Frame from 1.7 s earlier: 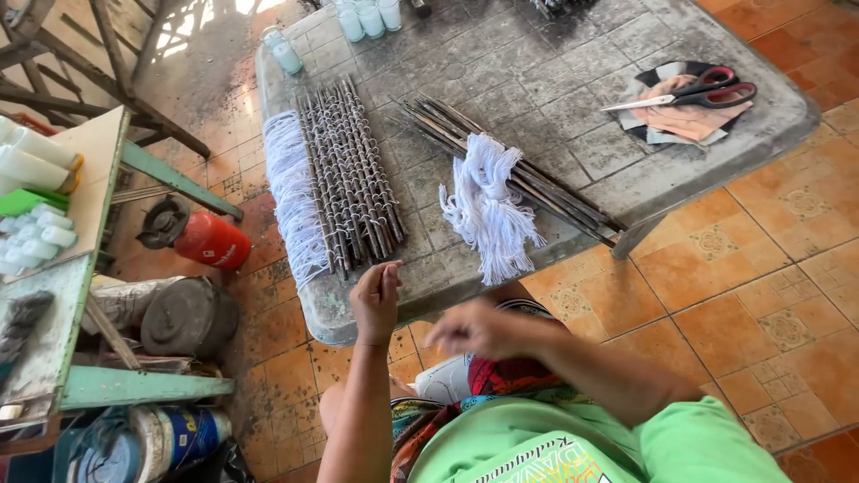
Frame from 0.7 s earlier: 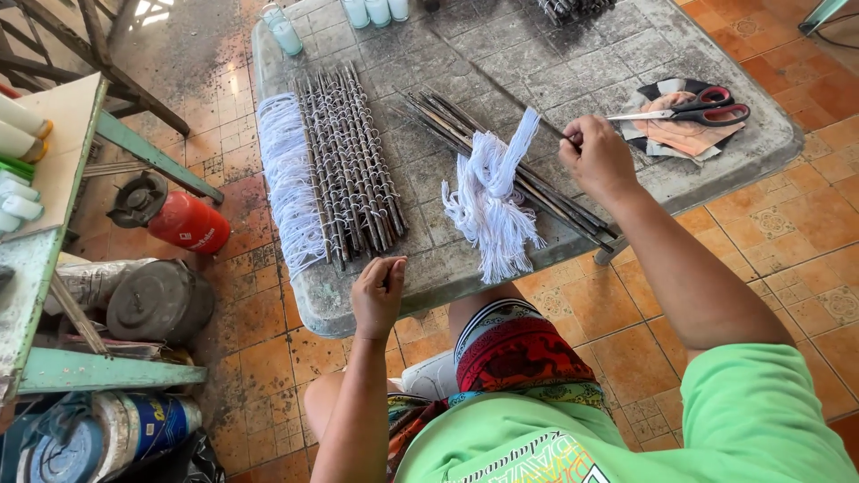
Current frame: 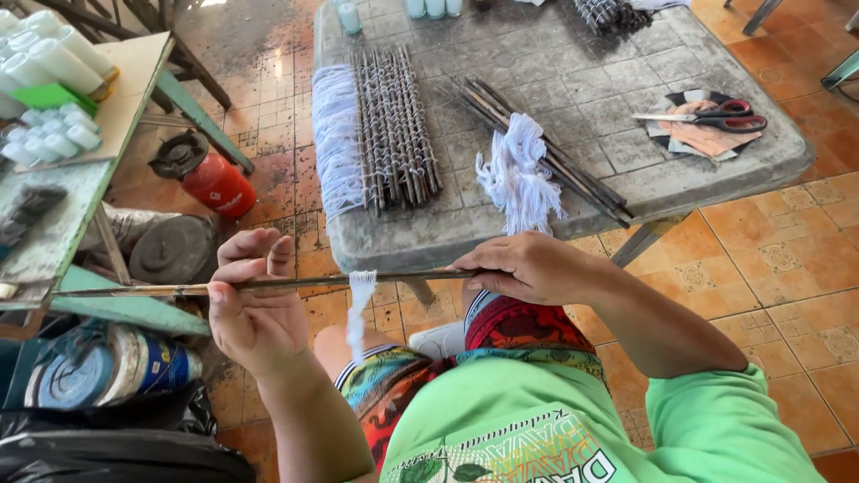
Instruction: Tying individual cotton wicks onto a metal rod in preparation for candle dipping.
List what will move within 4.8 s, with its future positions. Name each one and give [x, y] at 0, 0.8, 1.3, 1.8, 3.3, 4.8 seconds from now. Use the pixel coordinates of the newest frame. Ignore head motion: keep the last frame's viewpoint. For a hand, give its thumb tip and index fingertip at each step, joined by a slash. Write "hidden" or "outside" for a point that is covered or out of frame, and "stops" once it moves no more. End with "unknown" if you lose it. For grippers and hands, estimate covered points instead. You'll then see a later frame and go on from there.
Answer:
thin dark metal rod: [289, 283] [323, 309] [298, 317] [282, 222] [283, 223] [328, 277]
small bunch of white cotton wicks: [358, 309] [366, 349] [437, 327] [456, 310] [430, 308] [448, 323]
left hand: [214, 286]/[258, 267] [389, 317]/[406, 319] [466, 328]/[469, 351] [462, 309]/[462, 322] [405, 285]/[408, 289] [387, 329]/[393, 325]
right hand: [469, 282]/[455, 267] [485, 305]/[472, 294] [436, 308]/[427, 299] [443, 283]/[436, 279] [434, 296]/[439, 297] [453, 311]/[451, 303]

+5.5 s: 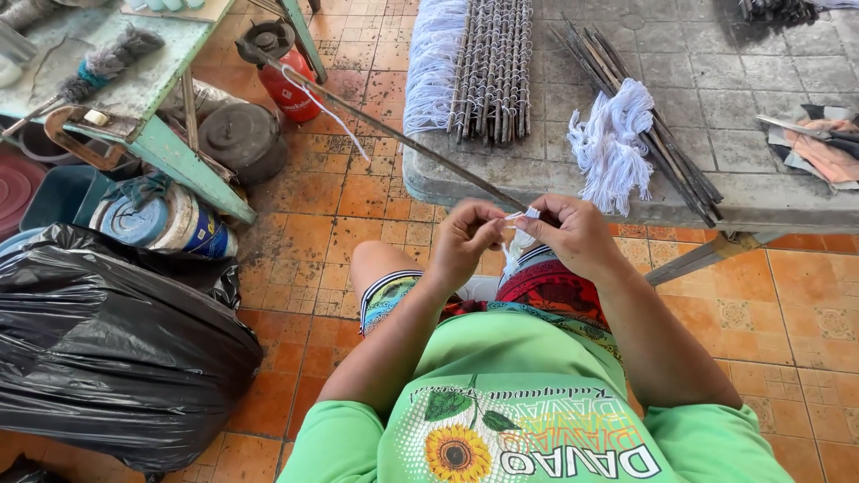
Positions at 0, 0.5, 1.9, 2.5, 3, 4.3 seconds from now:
thin dark metal rod: [400, 137] [413, 170] [392, 167] [389, 170] [391, 177] [373, 138]
small bunch of white cotton wicks: [522, 231] [523, 260] [503, 259] [496, 261] [491, 268] [496, 229]
left hand: [501, 221]/[503, 214] [302, 142]/[308, 145] [425, 194]/[430, 198] [486, 234]/[484, 234] [330, 167]/[337, 171] [483, 226]/[487, 218]
right hand: [522, 220]/[523, 222] [523, 241]/[527, 249] [500, 239]/[506, 247] [494, 239]/[502, 247] [491, 242]/[498, 251] [502, 222]/[500, 214]

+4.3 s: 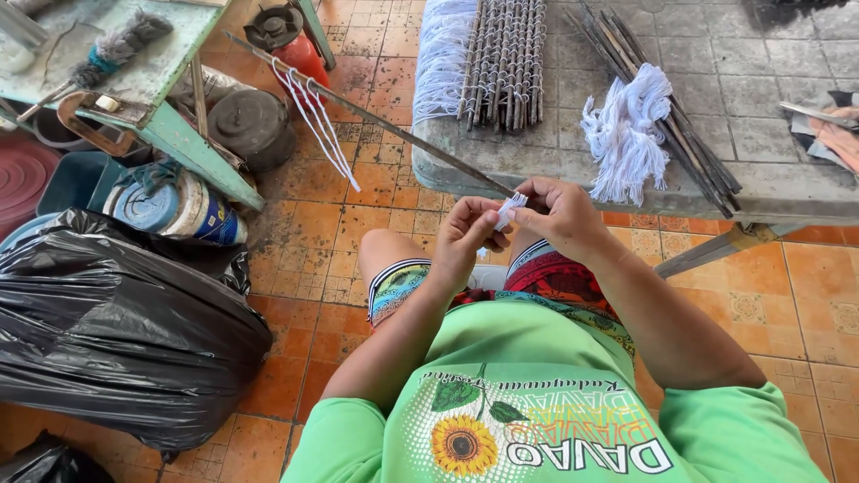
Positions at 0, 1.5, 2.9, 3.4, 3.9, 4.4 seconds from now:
thin dark metal rod: [383, 123] [379, 153] [391, 145] [400, 156] [403, 156] [388, 140]
small bunch of white cotton wicks: [506, 217] [485, 241] [499, 243] [505, 247] [504, 245] [512, 221]
left hand: [493, 214]/[497, 207] [361, 156]/[365, 160] [475, 204]/[476, 201] [350, 157]/[355, 156] [368, 178]/[377, 173] [477, 209]/[497, 197]
right hand: [513, 210]/[510, 203] [499, 230]/[501, 230] [507, 218]/[510, 221] [511, 227]/[514, 230] [510, 224]/[513, 227] [513, 198]/[506, 206]

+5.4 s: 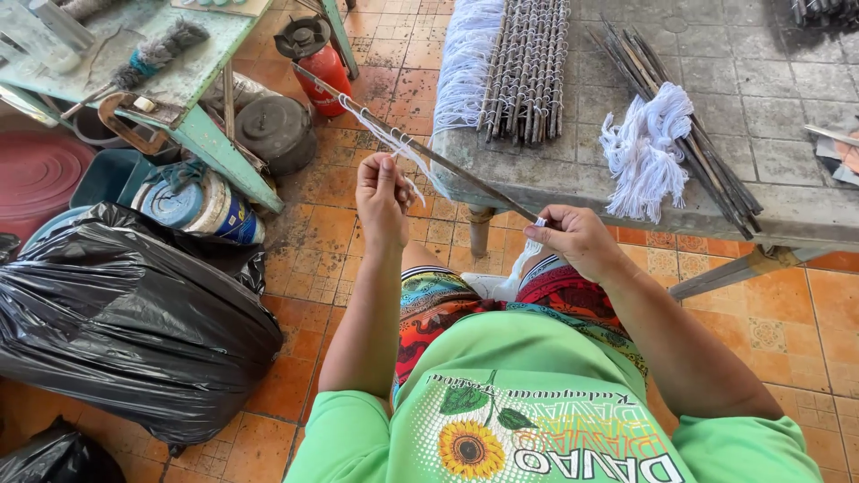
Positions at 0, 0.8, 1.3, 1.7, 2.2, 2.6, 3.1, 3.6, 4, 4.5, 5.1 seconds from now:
thin dark metal rod: [423, 150] [415, 160] [408, 155] [414, 161] [417, 159] [427, 144] [411, 152] [418, 160] [426, 153] [423, 130] [411, 156]
small bunch of white cotton wicks: [528, 252] [527, 235] [521, 237] [504, 238] [509, 243] [536, 248] [527, 230] [521, 244] [519, 249] [537, 241] [519, 254]
left hand: [384, 160]/[388, 161] [496, 229]/[516, 216] [507, 234]/[509, 230] [412, 176]/[419, 180] [411, 188]/[412, 189] [436, 252]/[441, 245] [519, 238]/[517, 231] [425, 185]/[432, 187] [431, 209]/[439, 200] [462, 242]/[463, 240] [443, 194]/[448, 202]
right hand: [528, 230]/[534, 238] [523, 211]/[519, 221] [524, 230]/[523, 230] [531, 233]/[531, 238] [534, 231]/[536, 234] [539, 221]/[541, 227] [527, 233]/[527, 231] [532, 236]/[534, 236] [534, 232]/[538, 232] [536, 224]/[540, 224] [525, 235]/[528, 238]

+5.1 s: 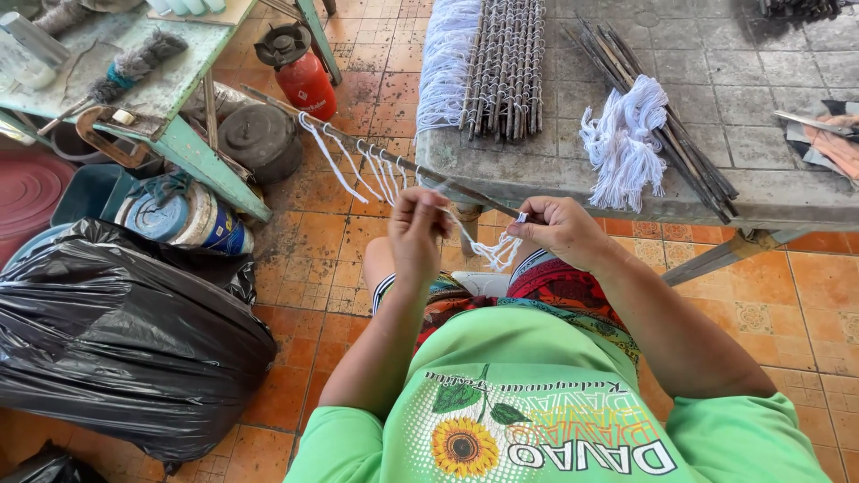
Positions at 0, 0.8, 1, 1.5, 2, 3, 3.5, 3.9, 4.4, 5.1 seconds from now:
thin dark metal rod: [392, 157] [410, 133] [397, 142] [403, 158] [428, 127] [395, 147] stops
small bunch of white cotton wicks: [503, 248] [521, 238] [507, 237] [498, 242] [517, 239] [490, 235] [493, 244] [499, 228] [502, 244] [492, 243]
left hand: [426, 193]/[431, 200] [420, 267]/[423, 264] [487, 239]/[487, 226] [435, 198]/[439, 202] [420, 271]/[421, 255] [474, 198]/[482, 190] [494, 237]/[491, 233] [505, 243]/[502, 240] [485, 227]/[487, 228] [433, 190]/[435, 192]
right hand: [508, 230]/[511, 232] [526, 217]/[529, 220] [515, 220]/[519, 220] [517, 232]/[523, 236] [548, 197]/[544, 201] [507, 224]/[508, 219] [506, 221]/[504, 227] [506, 221]/[502, 229] [506, 227]/[506, 234] [511, 225]/[508, 235]

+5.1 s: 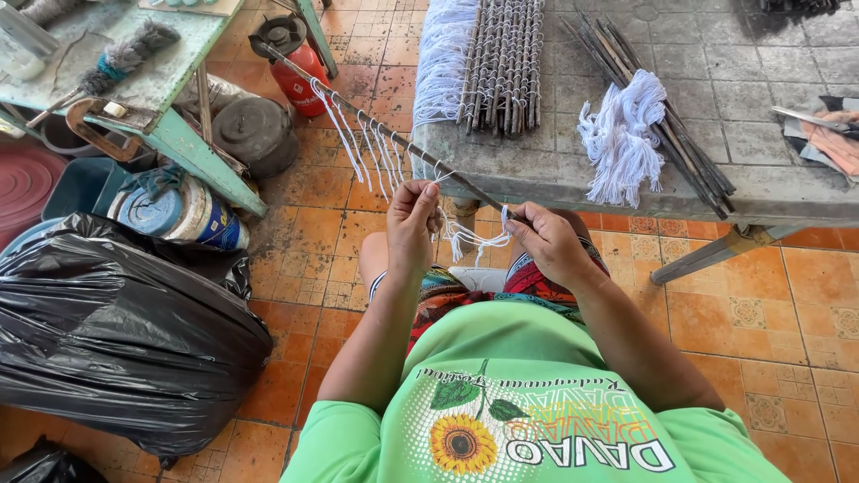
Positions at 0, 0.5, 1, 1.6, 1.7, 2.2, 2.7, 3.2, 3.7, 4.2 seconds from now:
thin dark metal rod: [392, 136] [392, 132] [401, 107] [396, 131] [395, 126] [420, 96] [403, 97] [398, 108] [392, 113] [408, 107]
small bunch of white cotton wicks: [490, 239] [492, 241] [512, 228] [500, 243] [500, 243] [514, 239] [508, 206] [503, 212] [496, 246] [497, 238]
left hand: [431, 185]/[433, 187] [439, 204]/[447, 201] [435, 248]/[438, 249] [450, 187]/[457, 190] [442, 180]/[448, 184] [428, 266]/[435, 258] [489, 212]/[502, 197] [504, 226]/[497, 226] [458, 190]/[458, 196] [414, 264]/[418, 256]
right hand: [509, 221]/[506, 231] [514, 220]/[506, 226] [526, 205]/[519, 212] [519, 216]/[519, 227] [522, 217]/[519, 230] [533, 201]/[528, 215] [512, 199]/[504, 211] [504, 209]/[503, 220] [508, 213]/[506, 226] [519, 210]/[516, 225]

